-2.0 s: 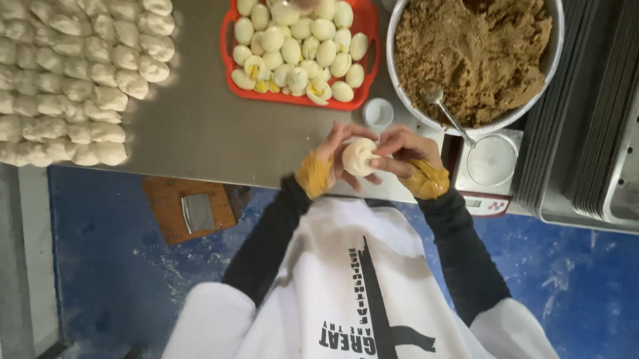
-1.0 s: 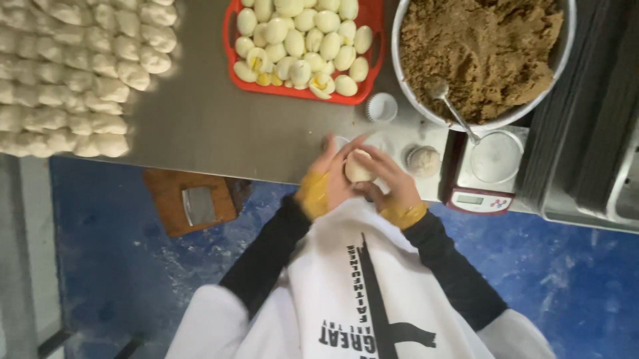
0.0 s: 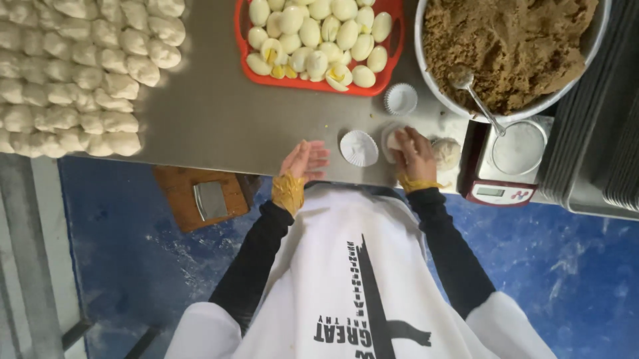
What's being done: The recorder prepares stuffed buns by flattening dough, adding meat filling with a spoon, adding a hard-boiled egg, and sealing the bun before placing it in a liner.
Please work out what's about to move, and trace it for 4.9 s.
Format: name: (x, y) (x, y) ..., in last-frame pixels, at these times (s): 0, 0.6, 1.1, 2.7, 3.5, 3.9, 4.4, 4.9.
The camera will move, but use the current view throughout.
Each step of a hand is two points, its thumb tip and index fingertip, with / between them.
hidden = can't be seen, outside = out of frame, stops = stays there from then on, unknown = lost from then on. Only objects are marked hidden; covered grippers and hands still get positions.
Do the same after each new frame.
pleated white bun: (398, 141) (382, 167) (382, 165) hidden hidden hidden hidden hidden
white paper liner: (393, 142) (382, 170) (391, 170) hidden hidden hidden hidden hidden
bun in a liner: (446, 154) (446, 154) (478, 184) hidden hidden hidden hidden hidden
dough piece for a stuffed bun: (165, 55) (165, 55) (165, 55) hidden (169, 45) (194, 46) (241, 134) (354, 153)
left hand: (304, 147)/(321, 149) (381, 145)/(395, 148) (392, 161)/(393, 147) (259, 234)/(239, 220) (253, 231)/(236, 224) (232, 201)/(222, 195) (262, 121)/(269, 104) (336, 152)/(350, 140)
right hand: (398, 155)/(401, 136) (411, 175)/(431, 157) (450, 187)/(477, 165) (591, 136)/(615, 121) (170, 47)/(196, 42) (214, 39)/(231, 30) (281, 109)/(281, 97) (368, 99)/(365, 99)

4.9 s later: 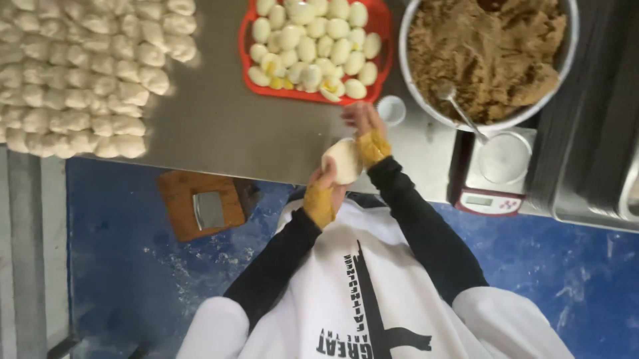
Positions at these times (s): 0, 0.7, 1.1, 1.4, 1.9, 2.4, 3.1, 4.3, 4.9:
dough piece for a stuffed bun: (342, 161) (354, 198) (368, 197) (370, 185) (371, 195) (373, 201) (386, 173) (362, 157) (350, 152)
metal spoon: (462, 113) (462, 113) (462, 113) (462, 113) (462, 113) (462, 113) (462, 113) (470, 104) (449, 111)
left hand: (329, 163)/(343, 152) (322, 169)/(363, 157) (316, 171)/(367, 156) (358, 185)/(370, 163) (366, 198)/(372, 181) (349, 167)/(375, 169) (371, 182)/(378, 169) (345, 163)/(347, 151) (338, 164)/(338, 147)
right hand: (358, 113)/(356, 115) (351, 151)/(361, 131) (356, 190)/(366, 169) (359, 180)/(368, 170) (387, 141)/(385, 135) (368, 162)/(374, 144) (382, 167)/(390, 158) (466, 125)/(464, 94) (450, 122)/(443, 100)

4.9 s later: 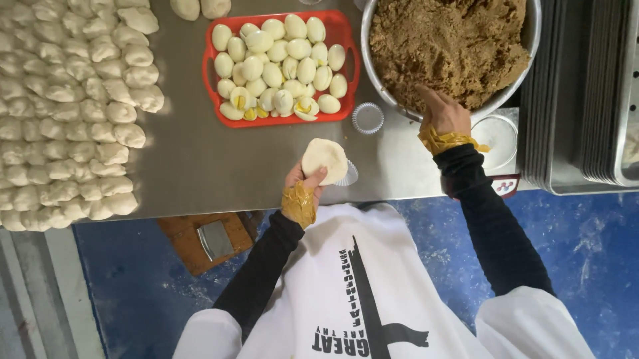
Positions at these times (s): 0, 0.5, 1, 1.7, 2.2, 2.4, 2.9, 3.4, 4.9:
dough piece for a stuffed bun: (324, 162) (331, 149) (376, 106) (369, 103) (359, 123) (355, 142) (352, 154) (352, 157) (302, 169)
metal spoon: (423, 98) (417, 103) (431, 94) (397, 98) (430, 98) (428, 97) (438, 104) stops
scoop of meat filling: hidden hidden (406, 76) (374, 101) (361, 122) (357, 143) (350, 157) (349, 159) (303, 170)
left hand: (324, 169)/(321, 151) (327, 154)/(327, 138) (356, 89)/(372, 89) (359, 101)/(363, 89) (355, 128)/(357, 110) (352, 148)/(354, 129) (360, 166)/(354, 144) (361, 161)/(358, 146) (303, 177)/(303, 159)
right hand: (429, 106)/(418, 86) (427, 104)/(417, 91) (454, 109)/(438, 91) (421, 132)/(410, 105) (443, 121)/(436, 104) (434, 119)/(437, 101) (377, 154)/(373, 148) (377, 157)/(374, 148) (327, 98)/(319, 94)

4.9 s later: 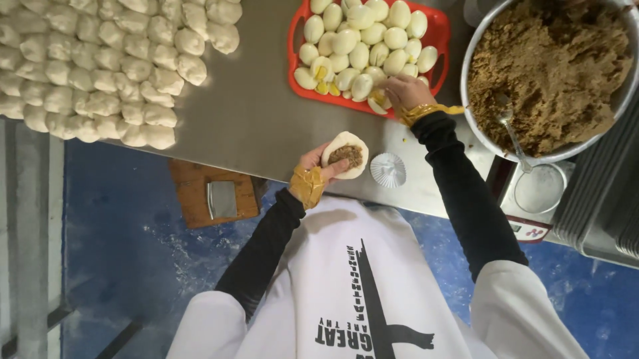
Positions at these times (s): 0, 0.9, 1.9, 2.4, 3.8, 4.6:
dough piece for a stuffed bun: (345, 156) (365, 154) (337, 159) (348, 152) (364, 119) (362, 120)
scoop of meat filling: (346, 157) (369, 156) (342, 160) (353, 153) (367, 122) (365, 122)
hard-boiled egg piece: (382, 98) (363, 154) (336, 159) (348, 152) (364, 117) (361, 118)
left hand: (346, 164)/(348, 146) (360, 155)/(365, 141) (333, 160)/(336, 146) (345, 152)/(347, 139) (363, 116)/(366, 106) (359, 117)/(362, 107)
right hand: (387, 92)/(381, 86) (397, 157)/(397, 139) (376, 107)/(384, 95) (381, 99)/(373, 90) (372, 94)/(373, 86) (370, 95)/(373, 81)

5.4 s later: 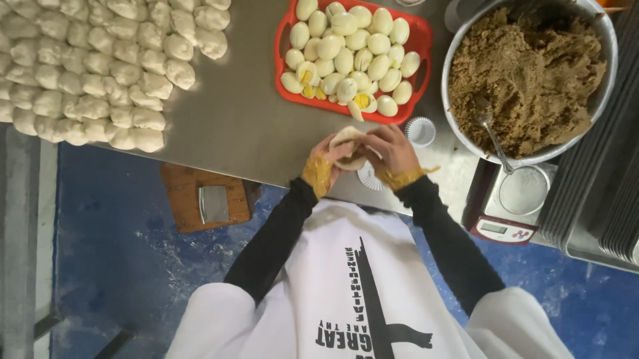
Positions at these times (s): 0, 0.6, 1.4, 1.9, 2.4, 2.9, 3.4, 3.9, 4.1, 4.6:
dough piece for a stuffed bun: (348, 149) (355, 173) (369, 171) (375, 171) (375, 170) (376, 164) (375, 163) (371, 164) (374, 160) (372, 152)
scoop of meat filling: (349, 152) (356, 177) (364, 172) (371, 169) hidden hidden hidden hidden hidden (370, 151)
left hand: (345, 144)/(351, 133) (354, 170)/(357, 157) (377, 178)/(375, 156) (379, 172)/(379, 154) (377, 174)/(383, 152) (375, 173)/(380, 155) (376, 162)/(379, 141) (371, 162)/(378, 143) (369, 164)/(380, 142) (375, 156)/(374, 136)
right hand: (363, 150)/(357, 139) (371, 185)/(372, 166) (388, 182)/(394, 174) (390, 183)/(397, 163) (387, 178)/(394, 166) (385, 175)/(390, 162) (391, 178)/(397, 169) (384, 176)/(392, 167) (384, 171)/(394, 150) (388, 171)/(396, 160)

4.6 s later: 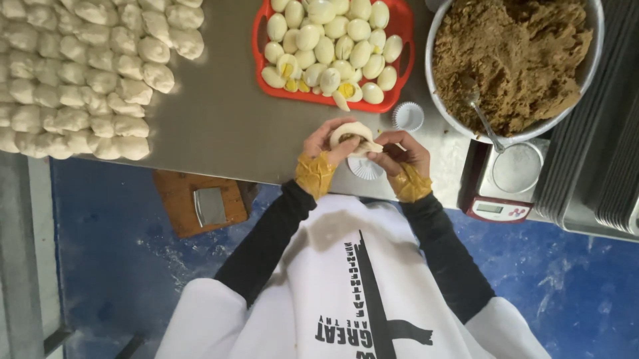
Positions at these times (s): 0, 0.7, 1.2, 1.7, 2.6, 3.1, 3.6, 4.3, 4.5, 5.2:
dough piece for a stuffed bun: (352, 140) (353, 145) (358, 138) (350, 145) (352, 145) (359, 144) (359, 153) (362, 166) (361, 154) (376, 160)
left hand: (355, 144)/(353, 124) (350, 150)/(362, 126) (333, 125)/(357, 118) (352, 140)/(355, 130) (345, 112)/(364, 135) (334, 113)/(369, 134) (350, 101)/(375, 143) (351, 114)/(389, 150) (349, 108)/(388, 142) (311, 136)/(327, 143)
right hand: (369, 158)/(377, 146) (365, 156)/(373, 143) (370, 154)/(383, 139) (363, 160)/(372, 149) (361, 155)/(361, 143) (370, 152)/(374, 143) (363, 164)/(365, 153) (368, 168)/(373, 158) (366, 162)/(367, 152) (373, 170)/(373, 156)

